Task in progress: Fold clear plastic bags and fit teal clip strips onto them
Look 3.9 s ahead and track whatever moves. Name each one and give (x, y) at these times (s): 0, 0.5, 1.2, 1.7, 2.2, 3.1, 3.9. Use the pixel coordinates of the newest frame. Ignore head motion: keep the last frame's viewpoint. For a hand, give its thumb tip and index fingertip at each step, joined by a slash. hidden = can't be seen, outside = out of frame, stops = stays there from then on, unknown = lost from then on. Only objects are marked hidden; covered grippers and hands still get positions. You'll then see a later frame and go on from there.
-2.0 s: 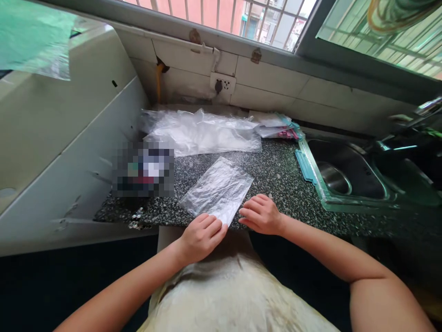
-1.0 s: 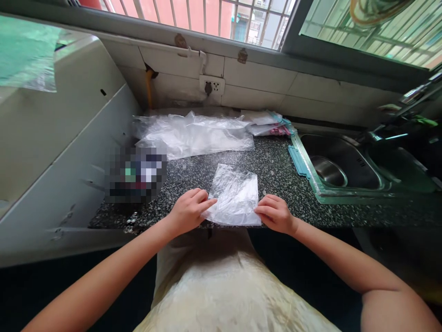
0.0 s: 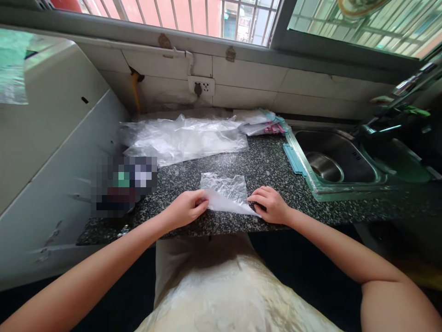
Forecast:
small clear plastic bag: (226, 195) (225, 193) (227, 187) (226, 187) (228, 186) (219, 175) (206, 179)
left hand: (207, 202)/(207, 207) (206, 197)/(202, 201) (206, 190)/(204, 193) (215, 203)/(214, 203) (214, 199)/(211, 195) (199, 181)/(201, 183) (197, 180)/(199, 181)
right hand: (254, 203)/(247, 201) (247, 198)/(251, 204) (252, 196)/(256, 200) (249, 195)/(253, 201) (254, 189)/(256, 192) (243, 171)/(245, 176) (216, 181)/(216, 183)

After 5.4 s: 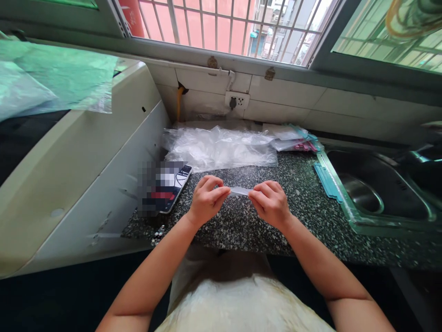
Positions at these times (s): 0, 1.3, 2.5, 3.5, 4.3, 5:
small clear plastic bag: (239, 191) (240, 192) (239, 191) (243, 196) (256, 197) (252, 194)
left hand: (229, 191)/(230, 191) (231, 193)/(232, 193) (236, 197)/(236, 198) (230, 191)/(232, 192) (259, 188)/(254, 192) (253, 186)/(249, 191)
right hand: (251, 196)/(249, 198) (251, 195)/(251, 197) (249, 198)/(249, 201) (258, 194)/(256, 198) (268, 186)/(270, 191) (263, 186)/(265, 187)

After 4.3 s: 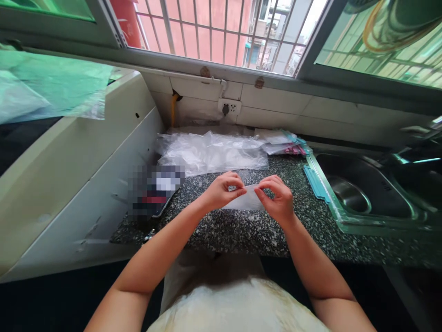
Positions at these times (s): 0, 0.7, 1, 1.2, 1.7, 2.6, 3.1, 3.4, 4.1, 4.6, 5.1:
small clear plastic bag: (245, 198) (241, 196) (242, 194) (245, 196) (240, 203) (239, 199) (241, 195) (240, 193) stops
teal clip strip: (311, 183) (311, 183) (311, 183) (311, 183) (311, 183) (311, 183) hidden hidden hidden (309, 175) (300, 177)
left hand: (248, 190)/(243, 194) (242, 188)/(238, 193) (243, 187)/(239, 192) (246, 190)/(242, 195) (241, 184)/(237, 189) (237, 179)/(232, 186) (242, 184)/(235, 190) (239, 182)/(233, 188) (238, 182)/(227, 189) stops
right hand: (256, 188)/(258, 192) (252, 188)/(253, 189) (256, 186)/(257, 190) (259, 185)/(260, 188) (250, 189)/(252, 193) (255, 185)/(257, 191) (257, 183)/(260, 189) (259, 182)/(260, 187) (298, 173)/(299, 173) (310, 182)/(312, 183) (302, 183)/(307, 183)

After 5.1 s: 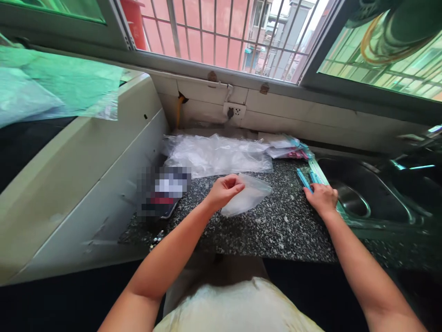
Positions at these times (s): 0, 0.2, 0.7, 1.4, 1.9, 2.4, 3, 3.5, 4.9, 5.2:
small clear plastic bag: (247, 195) (247, 195) (245, 194) (243, 197) (242, 198) (237, 201) stops
teal clip strip: (304, 181) (302, 180) (281, 167) (252, 182) (252, 183) (251, 186) stops
left hand: (248, 185)/(236, 190) (247, 185)/(236, 190) (247, 184)/(236, 189) (247, 183)/(239, 187) (246, 181)/(241, 187) (240, 174)/(238, 187) stops
right hand: (305, 187)/(309, 186) (304, 187)/(307, 188) (285, 175)/(285, 176) (261, 190)/(258, 187) (261, 190)/(257, 186) (258, 193)/(256, 190) (255, 197)/(260, 199) (256, 197)/(262, 201) (258, 196)/(261, 198) (259, 197)/(262, 197)

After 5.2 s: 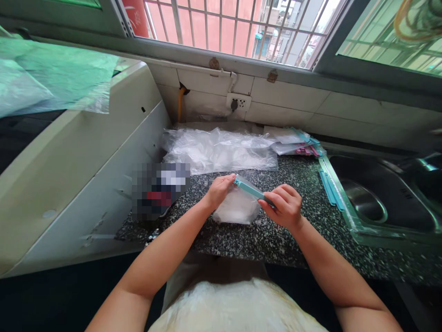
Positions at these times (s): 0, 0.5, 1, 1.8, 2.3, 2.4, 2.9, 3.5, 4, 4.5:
small clear plastic bag: (237, 204) (236, 203) (237, 202) (236, 200) (235, 198) (235, 198) (233, 195) (232, 193) stops
teal clip strip: (252, 190) (252, 190) (254, 189) (257, 188) (260, 187) (261, 187) (267, 187) (275, 187) (279, 186) (280, 184)
left hand: (239, 175)/(233, 186) (239, 174)/(233, 185) (237, 172)/(233, 185) (233, 169)/(230, 178) (230, 167)/(226, 179) (229, 167)/(225, 179) (226, 165)/(223, 175) (223, 163)/(220, 172) (219, 160)/(217, 170) (217, 162)/(217, 169)
right hand: (260, 199)/(263, 199) (261, 199)/(264, 199) (265, 199)/(267, 196) (272, 197)/(275, 194) (275, 195)/(278, 194) (276, 195)/(279, 195) (278, 193)/(282, 193) (286, 192)/(289, 189) (290, 191)/(292, 188) (295, 189)/(294, 186)

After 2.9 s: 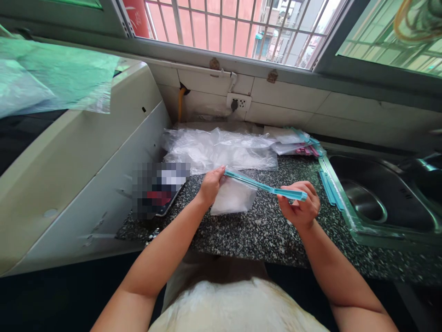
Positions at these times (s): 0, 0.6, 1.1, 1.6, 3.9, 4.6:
teal clip strip: (267, 187) (275, 186) (279, 185) (280, 184) (278, 182) (280, 186)
left hand: (226, 165)/(223, 175) (224, 163)/(220, 172) (220, 160)/(217, 170) (218, 161)/(217, 169) (217, 161)/(216, 169) (222, 162)/(220, 172)
right hand: (278, 193)/(282, 193) (286, 191)/(289, 189) (290, 191)/(291, 187) (295, 189)/(294, 186) (287, 186)/(286, 181) (270, 186)/(272, 185)

